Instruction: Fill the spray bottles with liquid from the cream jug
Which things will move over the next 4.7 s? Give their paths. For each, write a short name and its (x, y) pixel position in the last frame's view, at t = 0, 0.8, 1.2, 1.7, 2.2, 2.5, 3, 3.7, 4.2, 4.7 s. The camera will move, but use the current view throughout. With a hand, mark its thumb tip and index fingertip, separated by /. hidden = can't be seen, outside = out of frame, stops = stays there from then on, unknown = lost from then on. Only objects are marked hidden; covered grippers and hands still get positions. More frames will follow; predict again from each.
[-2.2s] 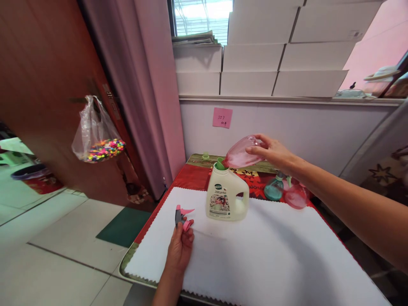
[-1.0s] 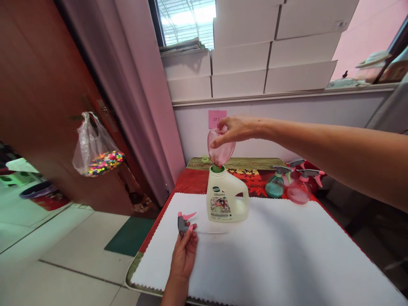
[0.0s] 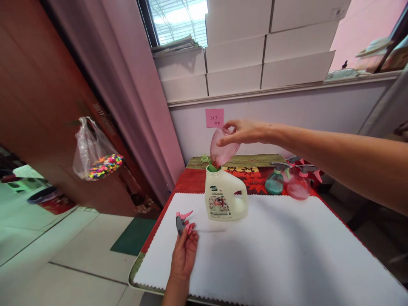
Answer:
tall pink spray bottle: (224, 146) (270, 220) (271, 224) (258, 229) (264, 223) (263, 226) (249, 233) (251, 242) (253, 243) (252, 249)
pink and grey spray head: (182, 222) (176, 208) (176, 205) (192, 200) (169, 199) (171, 199) (200, 203) (195, 206) (207, 206) (207, 210)
left hand: (186, 229)/(186, 222) (180, 214)/(182, 211) (183, 211)/(184, 208) (197, 207)/(195, 202) (178, 207)/(176, 201) (182, 206)/(180, 203) (208, 210)/(208, 205) (202, 209)/(206, 208) (213, 211)/(218, 212) (210, 211)/(216, 212)
right hand: (218, 144)/(222, 132) (286, 223)/(278, 207) (285, 224)/(276, 209) (274, 228)/(266, 213) (278, 225)/(270, 211) (277, 225)/(268, 213) (251, 259)/(262, 219) (250, 255)/(257, 251) (251, 258)/(257, 255) (254, 265)/(259, 263)

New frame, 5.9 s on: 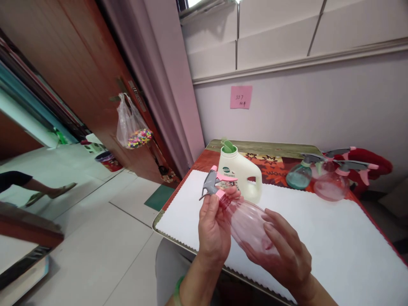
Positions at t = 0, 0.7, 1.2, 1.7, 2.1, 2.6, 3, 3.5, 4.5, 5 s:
tall pink spray bottle: (251, 227) (246, 231) (247, 237) (240, 233) (243, 235) (248, 231) (249, 237) (241, 235) (192, 185) (204, 172)
pink and grey spray head: (212, 182) (210, 184) (216, 184) (203, 183) (211, 183) (211, 186) (214, 186) (204, 184) (195, 161) (216, 158)
left hand: (216, 193)/(224, 191) (213, 196)/(219, 194) (215, 201)/(226, 196) (207, 197)/(212, 192) (214, 197)/(220, 195) (216, 198)/(224, 199) (214, 201)/(225, 199) (203, 201)/(215, 197) (199, 184)/(187, 181) unknown
right hand: (246, 240)/(266, 227) (276, 223)/(259, 207) (259, 223)/(234, 240) (226, 260)/(266, 211) (231, 248)/(254, 228) (241, 245)/(250, 241) (262, 216)/(229, 237) (237, 253)/(241, 220) (271, 222)/(273, 212) (310, 194)/(315, 194)

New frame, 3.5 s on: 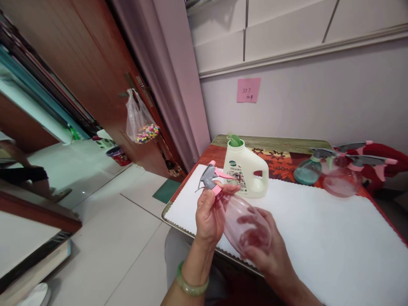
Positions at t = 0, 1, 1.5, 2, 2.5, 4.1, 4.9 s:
tall pink spray bottle: (246, 226) (198, 177) (210, 165) (221, 155) stops
pink and grey spray head: (210, 177) (201, 155) (222, 153) (241, 151) hidden hidden hidden
green spray bottle: (307, 173) (307, 173) (307, 173) (304, 170) (303, 161) (248, 187) (280, 157)
green and grey spray head: (322, 155) (322, 155) (322, 155) (321, 153) (329, 136) (222, 132) (190, 174)
left hand: (211, 191)/(222, 188) (205, 177)/(194, 174) unknown
right hand: (243, 240)/(247, 211) (276, 215)/(278, 205) (317, 189)/(323, 189) (295, 162)/(318, 159) (290, 160)/(317, 147) (269, 170)/(237, 183) (288, 154)/(291, 139)

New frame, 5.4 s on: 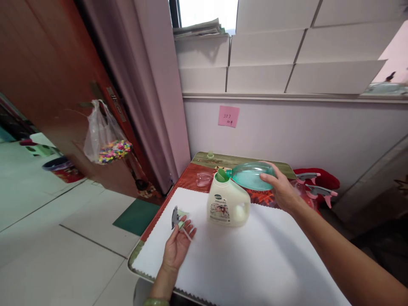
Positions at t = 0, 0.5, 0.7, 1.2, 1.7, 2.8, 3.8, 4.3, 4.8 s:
green spray bottle: (252, 176) (248, 171) (248, 170) (243, 163) (233, 158) hidden (239, 231) (244, 237) (224, 230)
green and grey spray head: (177, 218) (179, 219) (178, 219) (179, 218) (179, 219) (176, 215) (199, 196) (206, 194) (188, 195)
left hand: (178, 225)/(182, 218) (179, 225)/(183, 223) (179, 226)/(181, 223) (181, 227)/(181, 222) (181, 227)/(181, 222) (175, 220)/(179, 212) (204, 203)/(207, 197) (213, 205)/(219, 200) (198, 205)/(202, 200)
right hand: (260, 174)/(258, 163) (250, 169)/(253, 160) (248, 168)/(251, 158) (240, 166)/(242, 147) (224, 160)/(230, 143) unknown

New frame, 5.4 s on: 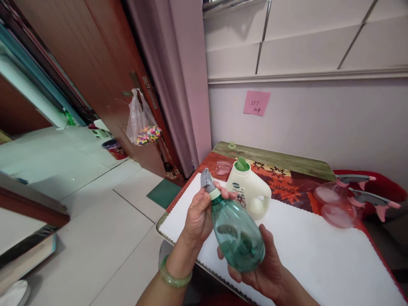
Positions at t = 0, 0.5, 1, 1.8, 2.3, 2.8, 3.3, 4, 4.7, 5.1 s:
green spray bottle: (237, 235) (224, 228) (216, 212) (214, 175) (223, 165) (222, 167) stops
green and grey spray head: (208, 183) (198, 186) (203, 177) hidden hidden (245, 170) hidden hidden hidden hidden
round pink spray bottle: (339, 213) (339, 213) (339, 213) (339, 213) (339, 213) (339, 213) (348, 211) (269, 214) (250, 220) (243, 223)
large pink and grey spray head: (372, 201) (372, 201) (372, 201) (372, 201) (372, 201) (372, 201) (381, 199) (249, 160) (230, 169) (232, 168)
left hand: (209, 191)/(218, 186) (207, 192)/(214, 198) (219, 213)/(212, 201) (215, 183)/(212, 171) (223, 170)/(222, 157) unknown
right hand: (258, 222)/(221, 237) (220, 255)/(233, 211) (212, 243)/(228, 206) (263, 239)/(264, 233) unknown

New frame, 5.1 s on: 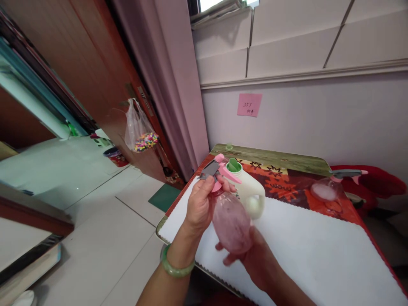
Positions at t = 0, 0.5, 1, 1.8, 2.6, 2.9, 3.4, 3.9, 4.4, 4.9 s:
round pink spray bottle: (231, 223) (235, 224) (246, 212) (263, 166) (251, 151) (244, 148) (238, 146) (243, 145) (269, 175) (263, 218)
large pink and grey spray head: (215, 171) (215, 175) (157, 159) (195, 203) (192, 203) (193, 203) (194, 204) (195, 204) (180, 184) (178, 173)
left hand: (212, 176)/(225, 186) (213, 179)/(226, 189) (151, 164)/(166, 163) (196, 206)/(199, 204) (195, 208)/(196, 206) (199, 211)/(197, 206) (200, 212)/(199, 205) (201, 212)/(200, 205) (182, 190)/(184, 191) (180, 178)/(183, 180)
right hand: (246, 222)/(228, 214) (252, 208)/(222, 219) (253, 223)/(257, 201) (269, 161)/(269, 155) (245, 151)/(252, 136) (234, 150)/(244, 133) (226, 149)/(237, 134) (233, 147)/(242, 132) (283, 168)/(269, 167) (265, 234)/(278, 205)

